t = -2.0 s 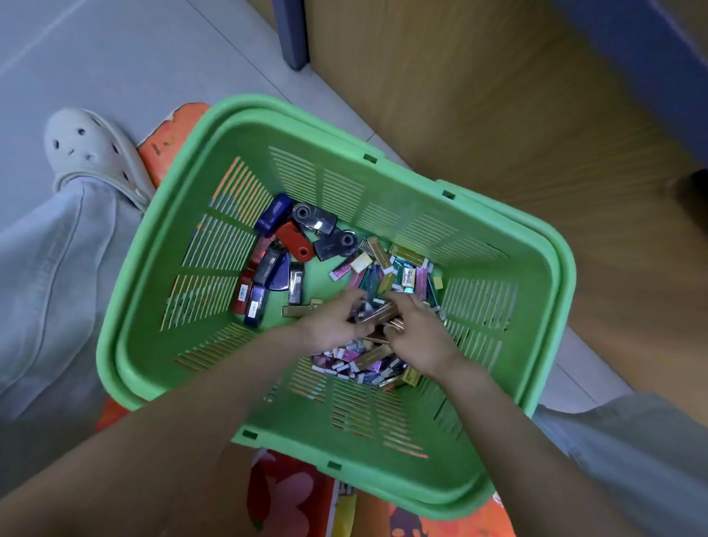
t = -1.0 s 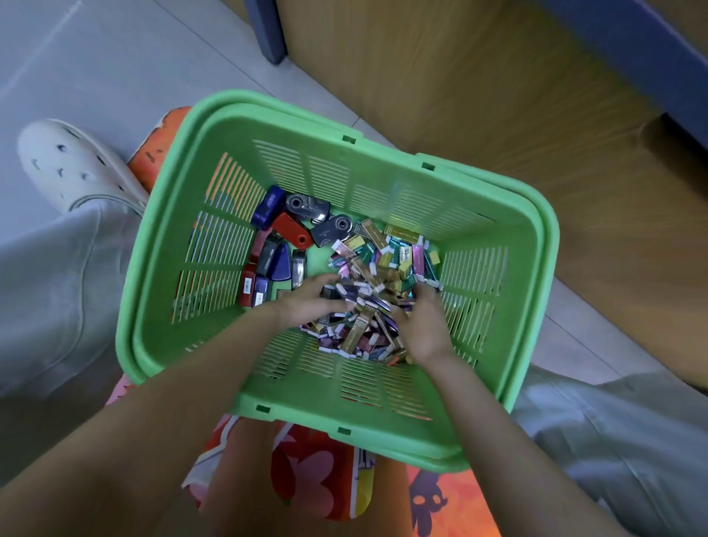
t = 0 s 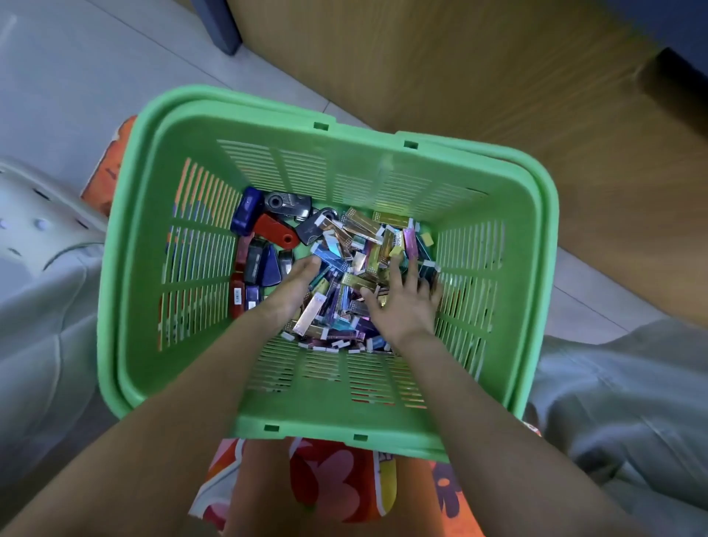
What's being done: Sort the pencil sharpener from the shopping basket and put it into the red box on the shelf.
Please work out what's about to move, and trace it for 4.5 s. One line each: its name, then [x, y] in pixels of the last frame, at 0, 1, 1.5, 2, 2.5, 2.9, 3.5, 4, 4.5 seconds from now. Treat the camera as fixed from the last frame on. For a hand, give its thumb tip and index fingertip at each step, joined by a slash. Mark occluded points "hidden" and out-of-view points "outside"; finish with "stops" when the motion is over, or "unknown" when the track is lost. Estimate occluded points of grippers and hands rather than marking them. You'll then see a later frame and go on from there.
pile of small shiny multicoloured cases: [352, 286] [351, 279] [354, 282] [349, 285] [355, 289] [378, 291] [361, 290] [359, 299] [344, 295]
left hand: [318, 254]/[315, 251] [322, 241]/[313, 231] [319, 238]/[320, 228] [317, 237]/[318, 229] [321, 243]/[305, 225] [373, 260]/[366, 238] [344, 250]/[338, 227] [335, 267]/[348, 242] [171, 223]/[134, 164]
right hand: [363, 286]/[396, 255] [328, 277]/[364, 251] [376, 297]/[392, 292] [347, 350]/[362, 322] [394, 274]/[414, 242] [421, 253]/[414, 216] [373, 260]/[363, 219] [354, 246]/[346, 205] [375, 268]/[339, 244]

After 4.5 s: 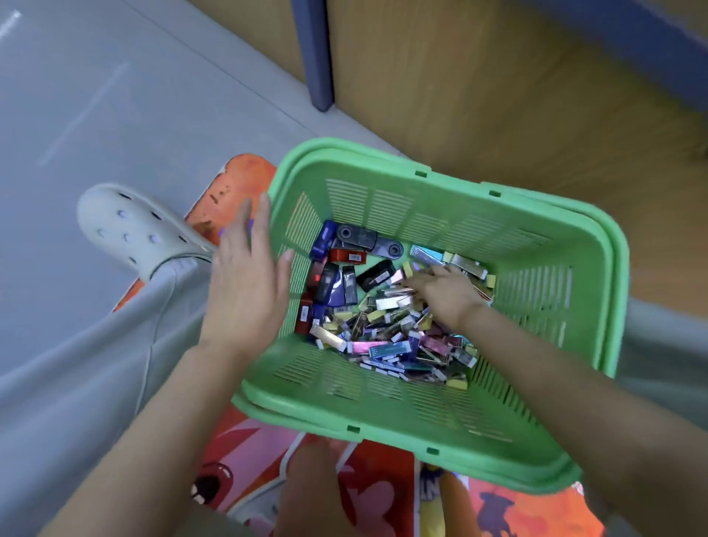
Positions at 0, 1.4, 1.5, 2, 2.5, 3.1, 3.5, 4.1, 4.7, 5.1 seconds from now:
pile of small shiny multicoloured cases: [404, 323] [419, 313] [418, 315] [415, 323] [424, 309] [420, 310] [416, 333] [427, 326] [438, 319] [431, 324]
left hand: [286, 245]/[264, 196] [284, 243]/[257, 191] [283, 247]/[256, 194] [285, 244]/[255, 189] [285, 244]/[255, 189] [280, 244]/[251, 190] [344, 288]/[348, 260] [388, 301]/[364, 286] [451, 325]/[431, 304] [375, 307]/[360, 308]
right hand: [435, 299]/[402, 275] [347, 355]/[332, 338] [355, 357]/[341, 346] [374, 328]/[357, 312] [333, 346]/[329, 325] [354, 364]/[344, 351] [426, 335]/[410, 306] [387, 303]/[378, 280] [441, 302]/[429, 277] [395, 313]/[387, 276]

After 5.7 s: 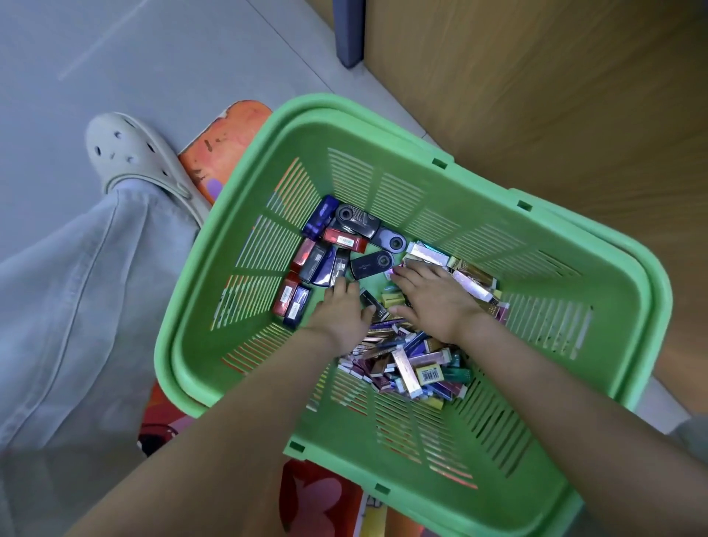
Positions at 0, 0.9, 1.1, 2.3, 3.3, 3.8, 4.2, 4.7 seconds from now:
black pencil sharpener: [371, 265] [368, 270] [364, 277] [606, 483] hidden hidden hidden hidden
black pencil sharpener: [313, 264] [323, 260] [325, 258] [384, 315] hidden hidden hidden hidden
left hand: [373, 305]/[355, 280] [337, 271]/[315, 251] [325, 271]/[313, 247] [493, 371]/[461, 285] unknown
right hand: [386, 305]/[390, 270] [382, 280]/[378, 248] [385, 286]/[376, 255] [528, 451]/[568, 302] unknown

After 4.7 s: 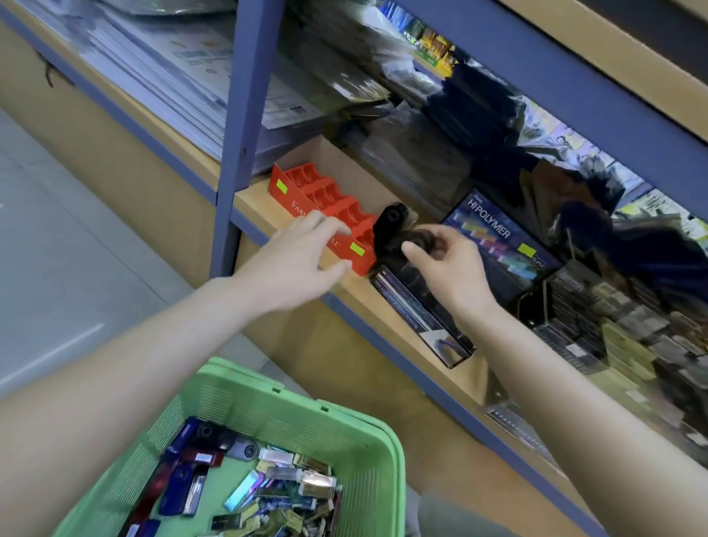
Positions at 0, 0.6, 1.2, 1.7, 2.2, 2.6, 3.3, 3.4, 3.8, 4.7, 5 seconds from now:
black pencil sharpener: [406, 248] [382, 227] [383, 227] [399, 223] stops
black pencil sharpener: [216, 436] [216, 436] [216, 436] [216, 436] [216, 436] [208, 441] [190, 459] [185, 467] [147, 434] [108, 413] [109, 414]
red pencil sharpener: [201, 457] [201, 457] [201, 457] [201, 457] [201, 457] [201, 457] [201, 457] [201, 457] [201, 457] [196, 487] [155, 519]
left hand: [355, 255]/[355, 224] [348, 265]/[352, 231] [345, 261]/[355, 226] [220, 365]/[226, 335] [154, 414]/[160, 391] [143, 420]/[150, 400] [134, 418]/[126, 409] [140, 434]/[129, 424] [155, 429]/[142, 422] [118, 416]/[98, 412] [119, 418]/[98, 412]
right hand: [404, 241]/[409, 229] [386, 218]/[388, 198] [380, 224]/[385, 202] [296, 353]/[294, 337] [223, 445]/[237, 408] [195, 468]/[229, 434] [195, 448]/[208, 440] [186, 452]/[203, 453] [203, 417]/[186, 419] [198, 487]/[204, 490] [156, 520]/[170, 530]

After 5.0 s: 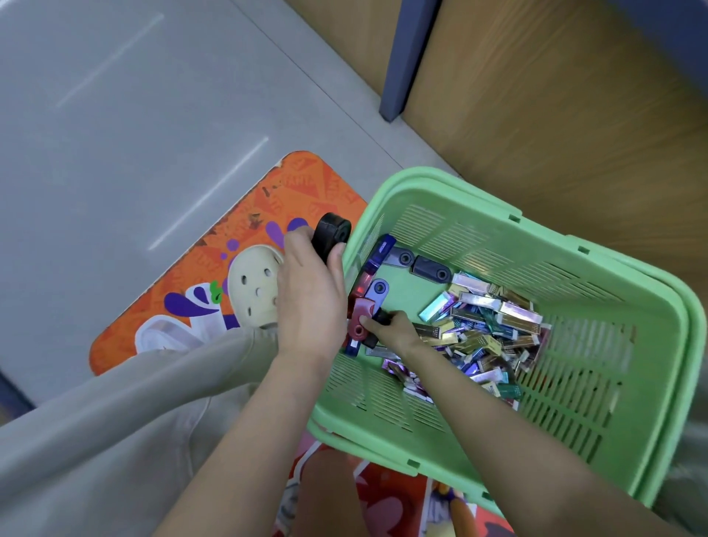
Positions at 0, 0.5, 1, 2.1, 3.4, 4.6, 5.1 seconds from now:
black pencil sharpener: [330, 236] [328, 237] [288, 272] [311, 312] hidden hidden outside
red pencil sharpener: [361, 319] [349, 324] [346, 325] [334, 313] [391, 301] outside outside
black pencil sharpener: [408, 305] [408, 305] [408, 305] [379, 323] [498, 328] outside outside
left hand: [334, 238]/[309, 228] [332, 237]/[313, 234] [289, 266]/[281, 263] [349, 290]/[327, 275] [407, 267]/[385, 269] unknown
right hand: [360, 318]/[371, 327] [356, 329]/[361, 320] [343, 313]/[353, 307] [382, 325]/[401, 314] [525, 344]/[545, 319] outside outside

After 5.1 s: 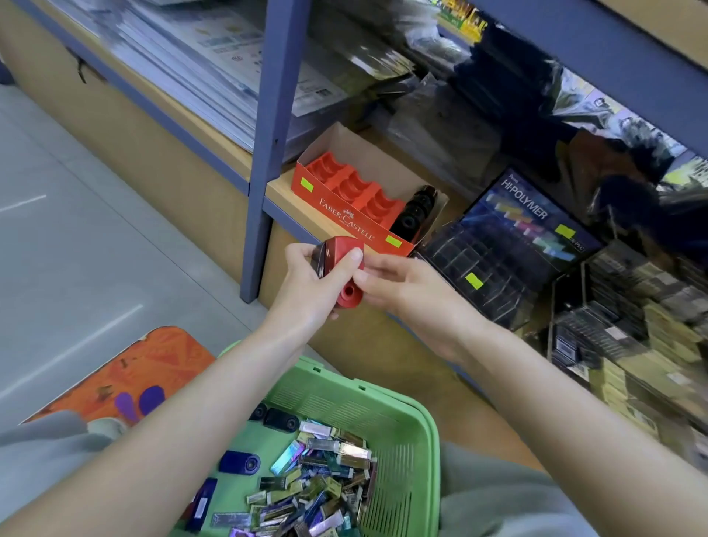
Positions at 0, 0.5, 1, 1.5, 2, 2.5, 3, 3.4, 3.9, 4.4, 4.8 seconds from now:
black pencil sharpener: [321, 259] [331, 247] [321, 239] [324, 243] [323, 240] [325, 230] [393, 213] [377, 162] [365, 168] [364, 164] [375, 156]
red pencil sharpener: [346, 270] [398, 187] [395, 188] [400, 182] [394, 187] stops
left hand: [355, 242]/[326, 246] [343, 252]/[340, 232] [328, 240]/[315, 228] [329, 241]/[318, 227] [327, 237]/[316, 225] [315, 226]/[321, 217] [357, 239]/[359, 214] [336, 199]/[346, 178] [325, 212]/[338, 192] [313, 226]/[323, 203] [247, 356]/[254, 326]
right hand: [350, 276]/[339, 262] [402, 181]/[410, 170] [398, 179]/[398, 157] [403, 174]/[394, 154] [393, 177]/[401, 163] [374, 160]/[367, 169] [397, 203]/[404, 194] [372, 151]/[378, 140] [362, 162]/[367, 149] [356, 150]/[368, 125] [310, 334]/[306, 328]

